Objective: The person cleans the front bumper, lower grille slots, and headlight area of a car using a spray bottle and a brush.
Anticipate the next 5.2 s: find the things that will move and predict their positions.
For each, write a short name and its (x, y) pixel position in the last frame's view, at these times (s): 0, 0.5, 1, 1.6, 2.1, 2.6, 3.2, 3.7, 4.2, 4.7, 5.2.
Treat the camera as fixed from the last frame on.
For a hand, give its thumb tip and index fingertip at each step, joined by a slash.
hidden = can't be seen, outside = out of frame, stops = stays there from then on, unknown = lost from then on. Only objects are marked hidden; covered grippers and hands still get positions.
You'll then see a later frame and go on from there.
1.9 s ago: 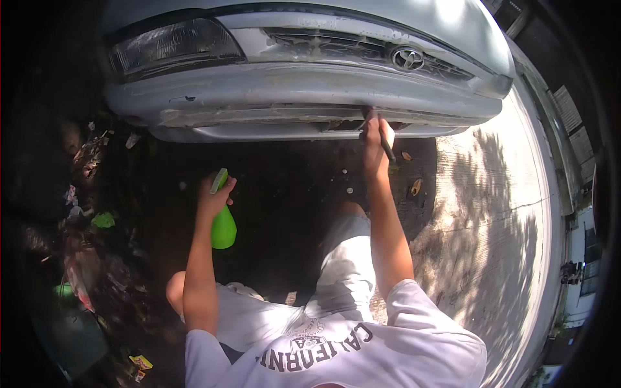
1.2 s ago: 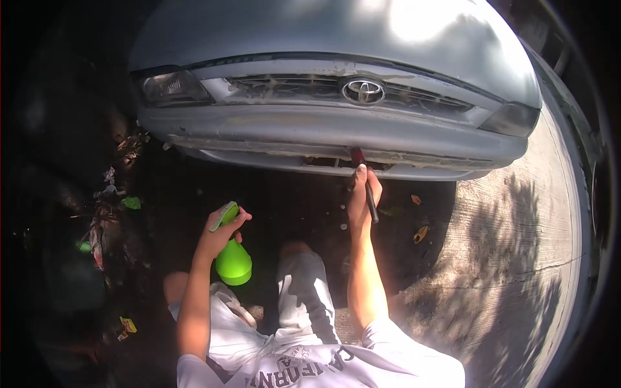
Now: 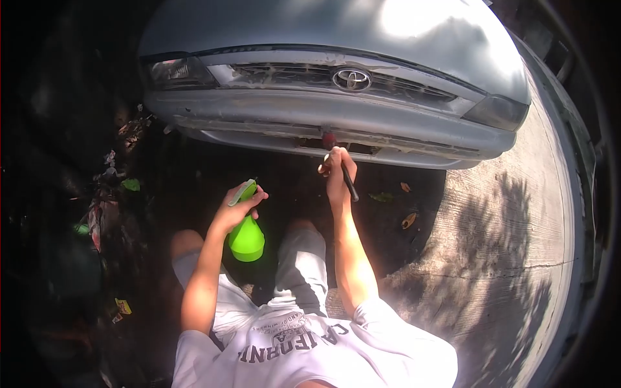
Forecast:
green spray bottle: (245, 225) (279, 213) (311, 196) (292, 196) (295, 197) (292, 203) (305, 203) (284, 205) (265, 218) (257, 207) (246, 188)
black and red detailing brush: (341, 165) (431, 169) (477, 173) (490, 181) (488, 178) (363, 214) (372, 216) (308, 180) (301, 177) (295, 179) (278, 167)
left hand: (263, 193)/(262, 194) (301, 182)/(303, 180) (330, 181)/(330, 178) (302, 181)/(303, 175) (309, 182)/(309, 179) (309, 191)/(310, 187) (317, 173)/(313, 175) (292, 175)/(290, 180) (275, 181)/(273, 186) (272, 181)/(273, 183) (259, 162)/(260, 167)
right hand: (337, 148)/(328, 163) (431, 152)/(422, 160) (482, 161)/(475, 166) (497, 169)/(487, 166) (492, 164)/(481, 163) (366, 203)/(353, 206) (372, 209)/(362, 210) (301, 179)/(300, 182) (295, 169)/(295, 172) (289, 179)/(291, 182) (272, 162)/(275, 166)

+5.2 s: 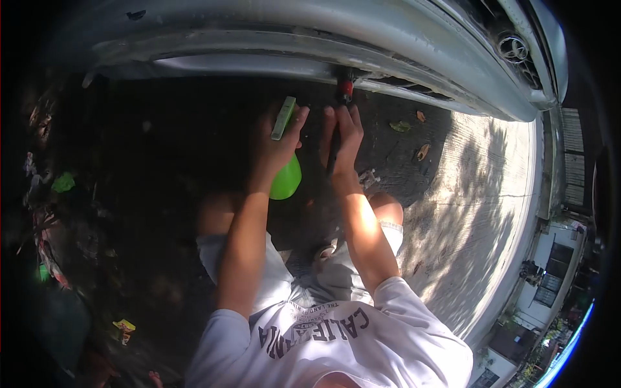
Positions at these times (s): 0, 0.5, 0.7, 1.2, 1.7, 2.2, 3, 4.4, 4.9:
green spray bottle: (284, 158) (233, 154) (237, 159) (223, 185) (213, 180) (212, 182) (202, 194) (199, 190) (217, 176)
black and red detailing brush: (342, 116) (353, 111) (340, 102) (327, 92) (326, 91) (330, 99) (320, 94) (312, 81) (327, 100)
left hand: (308, 109)/(300, 115) (233, 94)/(233, 97) (238, 99)/(234, 101) (207, 122)/(209, 123) (195, 121)/(200, 123) (200, 121)/(201, 122) (195, 135)/(197, 136) (186, 134)/(191, 134) (214, 117)/(214, 120)
right hand: (332, 108)/(331, 114) (348, 87)/(332, 100) (306, 88)/(303, 90) (327, 74)/(305, 76) (336, 78)/(316, 92) (329, 81)/(317, 82) (309, 75)/(302, 63) (285, 71)/(298, 61) (323, 82)/(334, 75)

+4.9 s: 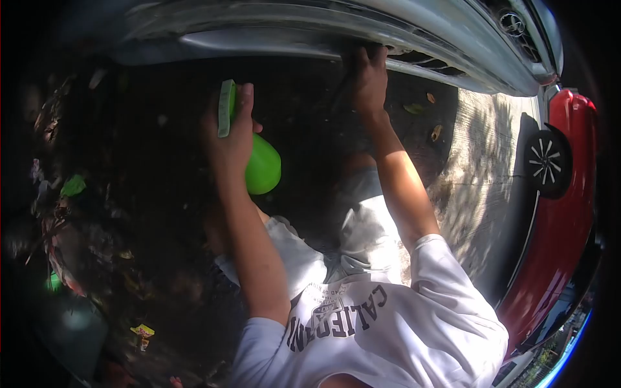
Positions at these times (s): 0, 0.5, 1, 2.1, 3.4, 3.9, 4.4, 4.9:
green spray bottle: (252, 147) (246, 151) (236, 156) (244, 159) (215, 167) (210, 180) (212, 174) (219, 165)
black and red detailing brush: (351, 76) (385, 79) (384, 85) (378, 74) (272, 55) (245, 49) (230, 38) (241, 49)
left hand: (251, 85)/(246, 93) (241, 90)/(240, 97) (227, 93)/(227, 100) (242, 95)/(240, 105) (197, 105)/(200, 113) (192, 119)/(194, 126) (194, 119)/(193, 124) (203, 106)/(201, 112)
right hand: (346, 59)/(356, 53) (359, 64)/(360, 56) (367, 62)/(372, 57) (360, 50)/(358, 47) (239, 43)/(239, 37) (219, 39)/(217, 37) (235, 24)/(228, 22) (199, 46)/(204, 42)

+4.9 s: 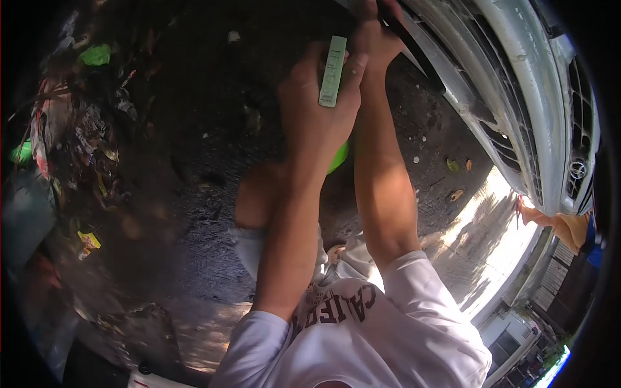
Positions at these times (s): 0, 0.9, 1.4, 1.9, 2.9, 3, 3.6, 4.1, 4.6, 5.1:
green spray bottle: (333, 124) (350, 86) (306, 73) (332, 79) (308, 91) (301, 91) (297, 87) (296, 88) (367, 108) (453, 176)
black and red detailing brush: (403, 34) (405, 21) (399, 40) (435, 84) (431, 65) (422, 53) (429, 61) (468, 130) (472, 195) (447, 210)
left hand: (368, 58)/(347, 59) (383, 23)/(373, 27) (328, 6)/(311, 16) (366, 26)/(348, 31) (325, 10)/(304, 23) (327, 12)/(310, 26) (319, 14)/(303, 25) (324, 16)/(306, 28) (415, 76)/(399, 71) (482, 157)/(473, 155)
right hand: outside (395, 5)/(398, 4) (376, 1)/outside (423, 49)/(426, 49) (412, 25)/(411, 19) (404, 18)/(405, 12) (414, 30)/(411, 26) (466, 102)/(462, 96) (476, 174)/(475, 169) (455, 205)/(447, 194)

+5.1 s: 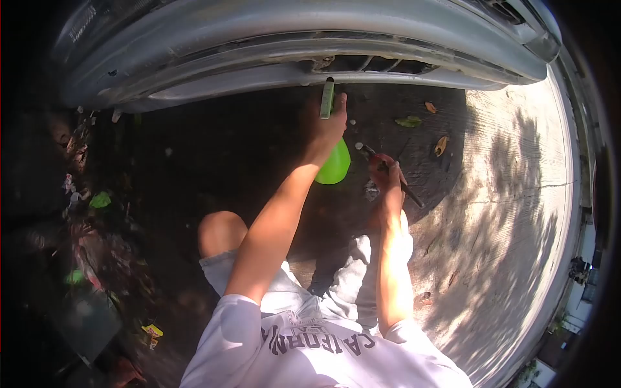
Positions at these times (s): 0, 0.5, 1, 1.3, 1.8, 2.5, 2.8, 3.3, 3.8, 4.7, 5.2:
green spray bottle: (331, 144) (303, 176) (283, 162) (307, 162) (326, 180) (344, 183) (362, 147) (362, 156) (362, 155) (273, 190) (273, 188)
black and red detailing brush: (391, 175) (357, 96) (364, 91) (345, 99) (401, 109) (379, 93) (404, 116) (409, 108) (424, 117) (375, 99) (353, 110)
left hand: (347, 99)/(339, 106) (327, 127)/(318, 132) (310, 126)/(301, 124) (341, 134)/(335, 131) (358, 163)/(355, 154) (359, 147)/(350, 147) (385, 111)/(378, 108) (388, 123)/(378, 117) (384, 122)/(376, 116) (283, 149)/(274, 145) (284, 146)/(278, 145)
right hand: (394, 164)/(380, 158) (342, 80)/(343, 70) (352, 67)/(341, 85) (342, 71)/(335, 93) (392, 88)/(383, 97) (380, 74)/(372, 77) (399, 99)/(388, 112) (416, 97)/(399, 99) (432, 98)/(412, 101) (384, 85)/(370, 88) (367, 97)/(346, 99)

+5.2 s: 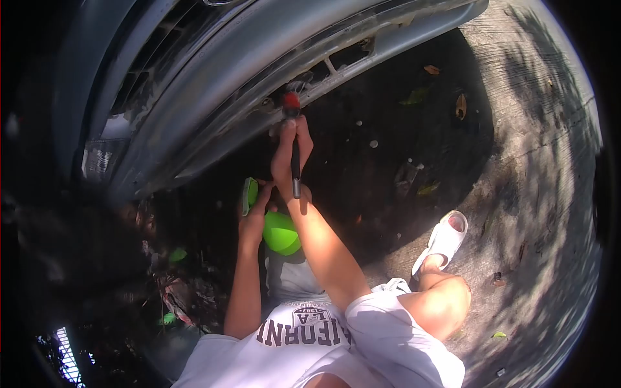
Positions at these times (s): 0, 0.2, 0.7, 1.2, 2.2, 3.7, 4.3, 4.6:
green spray bottle: (272, 223) (260, 227) (259, 229) (306, 210) (319, 142) (276, 238) (293, 235) (298, 239)
black and red detailing brush: (294, 141) (279, 151) (292, 155) (394, 98) (386, 95) (364, 60) (382, 59) (378, 65)
left hand: (269, 188)/(266, 187) (252, 195)/(249, 194) (251, 194)/(248, 191) (309, 170)/(308, 165) (349, 98)/(341, 96) (257, 202)/(261, 205) (296, 197)/(295, 194) (301, 201)/(301, 198)
right hand: (298, 124)/(286, 134) (271, 136)/(265, 148) (286, 142)/(278, 156) (406, 77)/(380, 84) (392, 81)/(372, 87) (353, 49)/(351, 52) (342, 54)/(345, 70) (348, 51)/(350, 65)

